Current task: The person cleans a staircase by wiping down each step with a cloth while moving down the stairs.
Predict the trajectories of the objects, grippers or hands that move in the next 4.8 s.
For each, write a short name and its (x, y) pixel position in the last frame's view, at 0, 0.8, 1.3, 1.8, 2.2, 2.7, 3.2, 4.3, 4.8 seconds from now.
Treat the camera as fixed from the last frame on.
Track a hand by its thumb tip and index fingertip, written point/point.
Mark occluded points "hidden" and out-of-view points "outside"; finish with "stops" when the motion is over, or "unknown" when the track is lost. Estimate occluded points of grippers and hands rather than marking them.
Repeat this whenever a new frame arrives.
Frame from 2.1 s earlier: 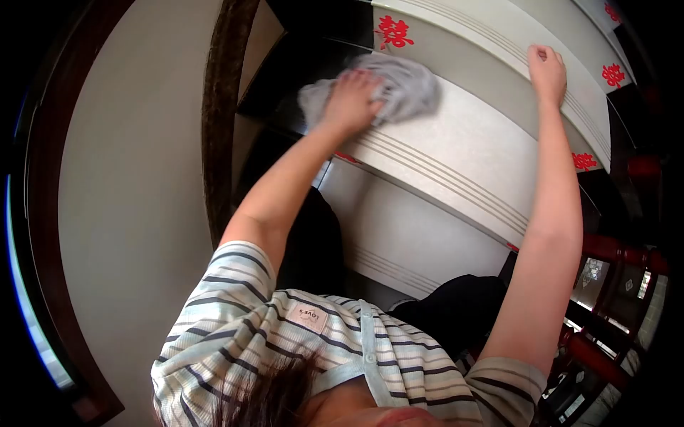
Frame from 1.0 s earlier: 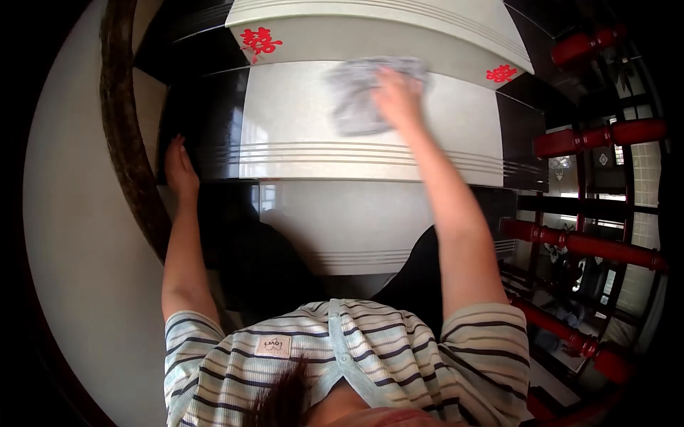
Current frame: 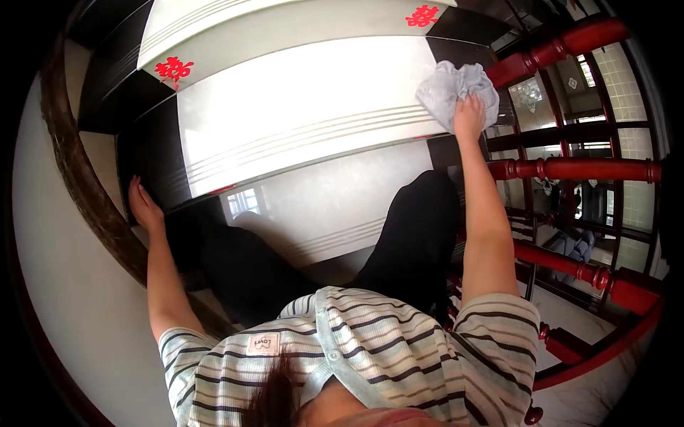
light grey cleaning cloth: (456, 94) (442, 73) (468, 48) (446, 102) (501, 99) (478, 101) (487, 143) (500, 178) (495, 196)
left hand: (139, 183)/(138, 174) (279, 135)/(271, 109) (275, 134)/(270, 109) unknown
right hand: (448, 97)/(457, 88) (446, 72)/(454, 61) (477, 40)/(491, 45) (458, 105)/(460, 91) (520, 80)/(517, 77) (465, 103)/(467, 96) (486, 135)/(489, 133) (517, 170)/(514, 167) (479, 196)/(481, 194)

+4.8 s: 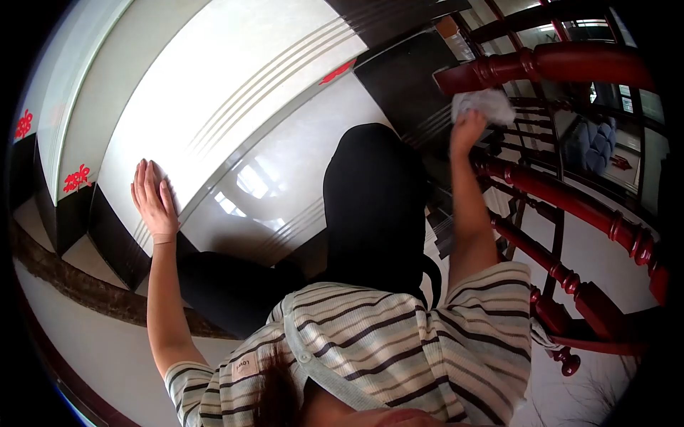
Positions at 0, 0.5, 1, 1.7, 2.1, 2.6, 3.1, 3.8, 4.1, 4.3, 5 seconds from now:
light grey cleaning cloth: (481, 107) (398, 70) (429, 46) (290, 130) (279, 141) (222, 192) (218, 198) (174, 247) (171, 263) (178, 251) (185, 279)
left hand: (162, 179)/(149, 157) (161, 180)/(148, 160) (160, 180)/(146, 160) (159, 180)/(143, 163) (155, 183)/(142, 167) (148, 189)/(136, 177) (218, 202)/(224, 198) (150, 254)/(150, 248) (146, 275)/(143, 274) (169, 255)/(163, 252) (183, 292)/(170, 285)
right hand: (459, 112)/(462, 108) (407, 53)/(418, 37) (448, 33)/(435, 23) (274, 113)/(297, 95) (287, 106)/(279, 103) (215, 175)/(221, 165) (208, 179)/(209, 174) (203, 112)/(190, 90) stops

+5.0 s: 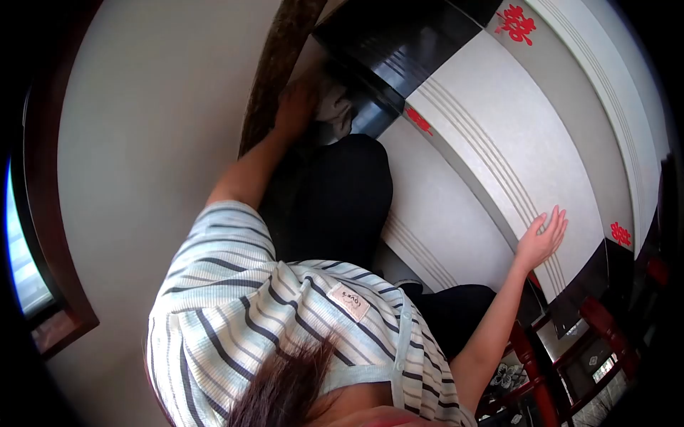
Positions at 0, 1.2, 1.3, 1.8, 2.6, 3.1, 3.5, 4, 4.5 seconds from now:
light grey cleaning cloth: (326, 107) (312, 107) (324, 124) (387, 142) (371, 110) (373, 107) (366, 109) (358, 103) (467, 217)
left hand: (305, 102)/(314, 84) (306, 124)/(312, 103) (315, 138)/(324, 117) (377, 146)/(396, 142) (356, 118)/(369, 101) (356, 124)/(369, 100) (346, 125)/(364, 103) (345, 114)/(359, 97) (448, 211)/(473, 216)

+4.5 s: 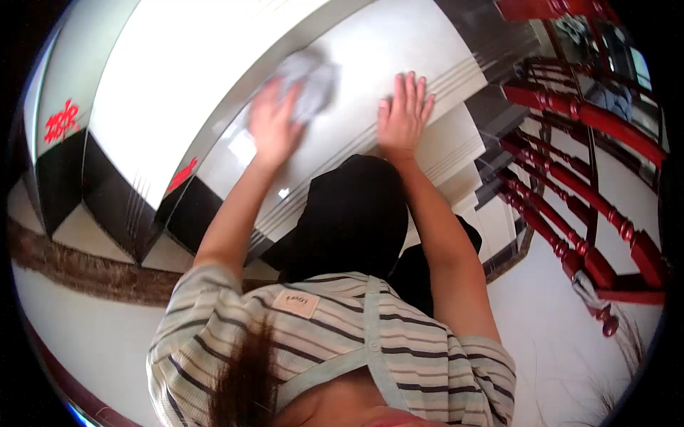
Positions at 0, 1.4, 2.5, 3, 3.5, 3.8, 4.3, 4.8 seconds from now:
light grey cleaning cloth: (301, 88) (283, 197) outside outside outside (489, 66) (514, 24) (445, 54)
left hand: (295, 115)/(295, 83) (247, 73)/(261, 5) outside outside outside outside outside outside
right hand: (380, 98)/(403, 74) (298, 206)/(271, 204) outside outside outside (490, 59)/(503, 45) (525, 3)/outside (440, 79)/(451, 78)

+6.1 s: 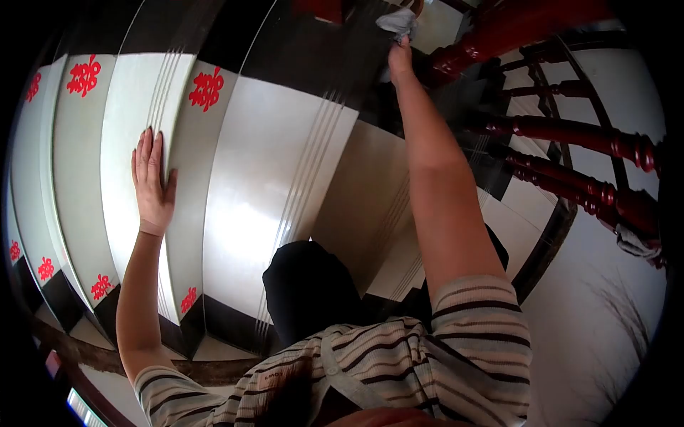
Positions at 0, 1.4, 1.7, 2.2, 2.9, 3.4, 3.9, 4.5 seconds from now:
light grey cleaning cloth: (398, 23) (462, 97) (448, 90) (414, 153) (358, 204) (372, 113) (369, 130) (334, 208)
right hand: (392, 37)/(395, 25) (482, 81)/(476, 71) (448, 55)/(449, 47) (418, 157)/(412, 148) (361, 207)/(356, 201) (352, 139)/(361, 121) (355, 137)/(356, 125) (329, 196)/(328, 189)

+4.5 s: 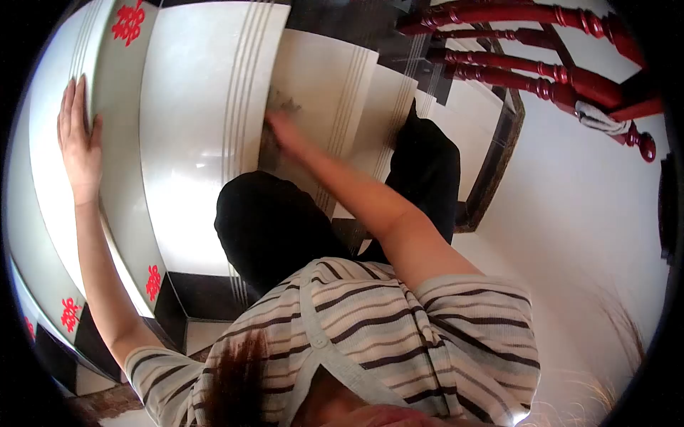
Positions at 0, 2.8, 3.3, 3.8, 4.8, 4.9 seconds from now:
light grey cleaning cloth: (278, 123) hidden hidden (370, 37) (367, 47) (367, 47)

